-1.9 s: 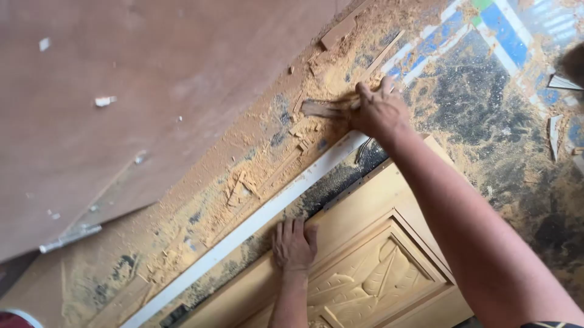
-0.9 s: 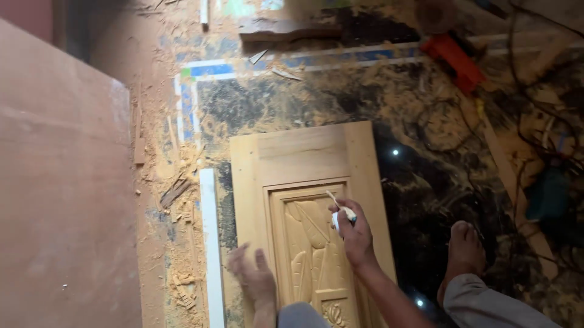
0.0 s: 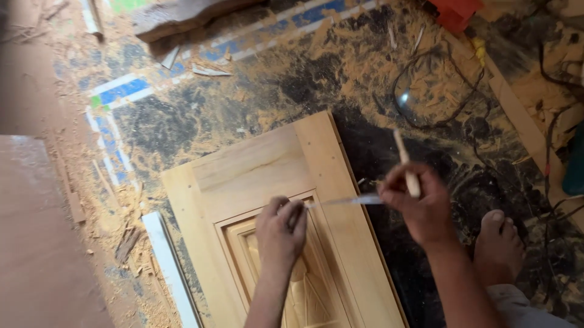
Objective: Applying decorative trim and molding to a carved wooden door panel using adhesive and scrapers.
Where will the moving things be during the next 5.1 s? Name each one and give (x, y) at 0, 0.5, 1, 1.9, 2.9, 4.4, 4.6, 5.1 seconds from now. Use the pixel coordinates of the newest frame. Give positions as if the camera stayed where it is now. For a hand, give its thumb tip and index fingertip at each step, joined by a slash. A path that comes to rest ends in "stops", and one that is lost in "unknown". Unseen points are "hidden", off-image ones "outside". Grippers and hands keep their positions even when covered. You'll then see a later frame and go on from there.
white and blue tape measure: (297, 210) (286, 195) (287, 194) (287, 196) (237, 252) outside outside outside
cream pen with blue tip: (408, 169) (422, 184) (378, 178) (374, 172) (392, 273) (392, 304) (396, 306) outside
left hand: (304, 209)/(300, 202) (288, 192)/(284, 188) (288, 193)/(283, 186) (290, 194)/(284, 188) (238, 253)/(237, 248) outside/(226, 327) outside/(226, 325) outside
right hand: (384, 193)/(392, 182) (407, 183)/(413, 178) (354, 177)/(353, 171) (349, 174)/(351, 170) (385, 258)/(385, 246) (372, 296)/(390, 282) (377, 299)/(394, 287) outside

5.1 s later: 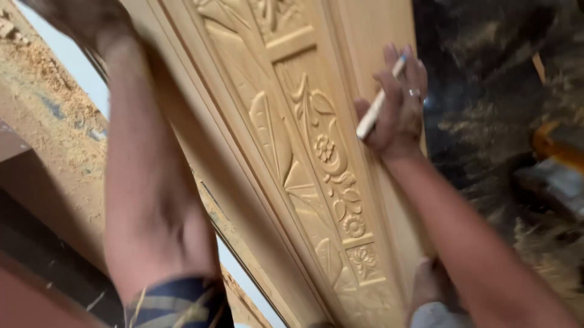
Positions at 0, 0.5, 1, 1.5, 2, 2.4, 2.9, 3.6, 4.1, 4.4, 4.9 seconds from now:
white and blue tape measure: (200, 149) (294, 299) outside outside outside outside outside outside outside outside hidden
cream pen with blue tip: (381, 98) (492, 212) outside outside outside outside outside outside outside outside outside
long white straightedge: (91, 82) (91, 82) (91, 82) (91, 82) (91, 82) (91, 82) (91, 82) (91, 82) (91, 82) (91, 82) (217, 278)
left hand: outside (291, 283)/(291, 278) outside outside outside outside outside outside outside outside outside
right hand: (358, 100)/(379, 75) (465, 219)/(475, 199) outside outside outside outside outside outside outside outside outside

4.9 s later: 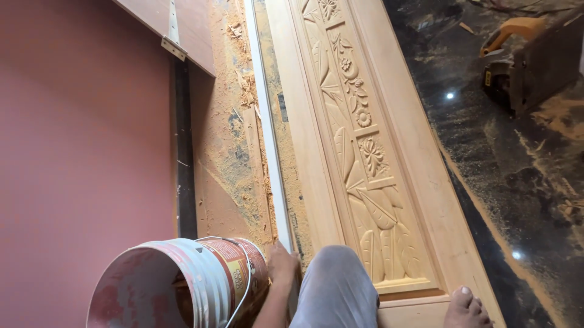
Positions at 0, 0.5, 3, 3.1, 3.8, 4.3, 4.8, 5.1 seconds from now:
cream pen with blue tip: (559, 320) (546, 317) (568, 326) stops
long white straightedge: (266, 123) (241, 83) (405, 114) (406, 116) (406, 158) (396, 167) (399, 161) (391, 161)
left hand: (295, 253)/(275, 244) (273, 219)/(266, 215) (422, 100)/(425, 98) (417, 105)/(420, 101) (431, 134)/(411, 101) (421, 132)/(411, 101) stops
right hand: (463, 290)/(465, 299) (457, 285)/(461, 286) unknown

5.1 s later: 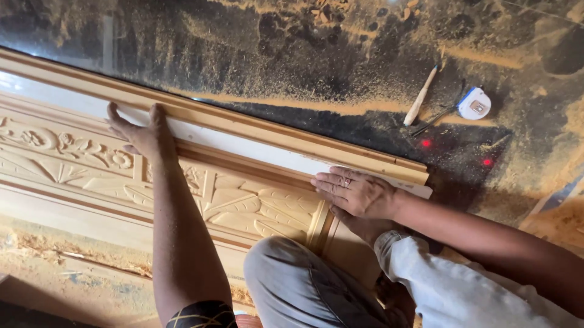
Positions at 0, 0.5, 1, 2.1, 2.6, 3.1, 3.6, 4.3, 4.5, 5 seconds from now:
long white straightedge: (201, 136) (207, 133) (209, 138) (226, 142) (246, 145) (193, 130) (105, 124) (56, 102) stops
left hand: (159, 106)/(108, 103) (159, 107)/(109, 101) (158, 112)/(107, 105) (154, 113)/(107, 108) (156, 108)/(146, 107) (160, 104)/(108, 102) (148, 105)/(92, 110) (97, 90)/(38, 97) (100, 91)/(50, 103) (93, 92)/(39, 102)
right hand: (338, 201)/(319, 186) (322, 185)/(311, 166) (369, 192)/(368, 177) (372, 189)/(371, 179) (356, 205)/(356, 187) (353, 206)/(346, 183) (230, 158)/(182, 142) (231, 153)/(186, 129) stops

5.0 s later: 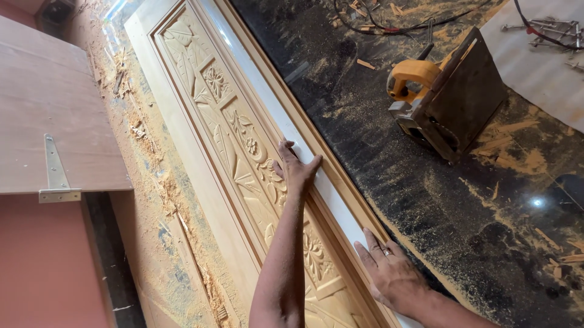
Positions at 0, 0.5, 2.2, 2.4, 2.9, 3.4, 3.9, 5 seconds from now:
long white straightedge: (310, 161) (309, 164) (332, 201) (342, 217) (355, 262) stops
yellow circular saw: (443, 96) (443, 96) (493, 142) (575, 230) (520, 311) (485, 294) (493, 296) (492, 303)
left hand: (321, 158)/(286, 138) (321, 158)/(285, 137) (323, 158)/(298, 141) (324, 155)/(295, 137) (360, 224)/(332, 193) (357, 232)/(334, 193) (368, 235)/(348, 196) (440, 274)/(446, 268)
right hand: (377, 287)/(360, 241) (378, 291)/(359, 242) (454, 114)/(454, 106) outside outside outside outside outside

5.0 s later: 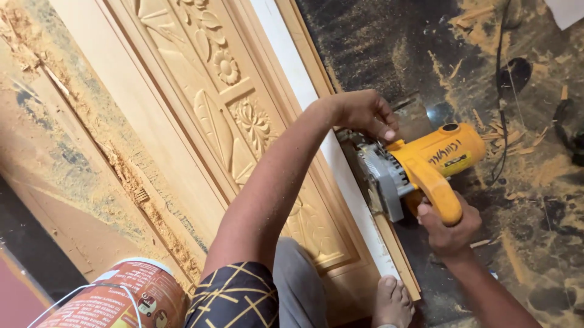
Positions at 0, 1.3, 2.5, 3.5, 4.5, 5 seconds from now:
yellow circular saw: (420, 169) (419, 161) (424, 152) (508, 295) (473, 318) (476, 319)
left hand: (394, 139)/(396, 135) (396, 158)/(395, 125) (400, 155)/(404, 146) (333, 158)/(316, 90) (333, 147)/(324, 98) (334, 151)/(332, 111)
right hand: (424, 205)/(429, 199) (419, 196)/(426, 190) (403, 182)/(417, 150) outside/(523, 309) outside outside

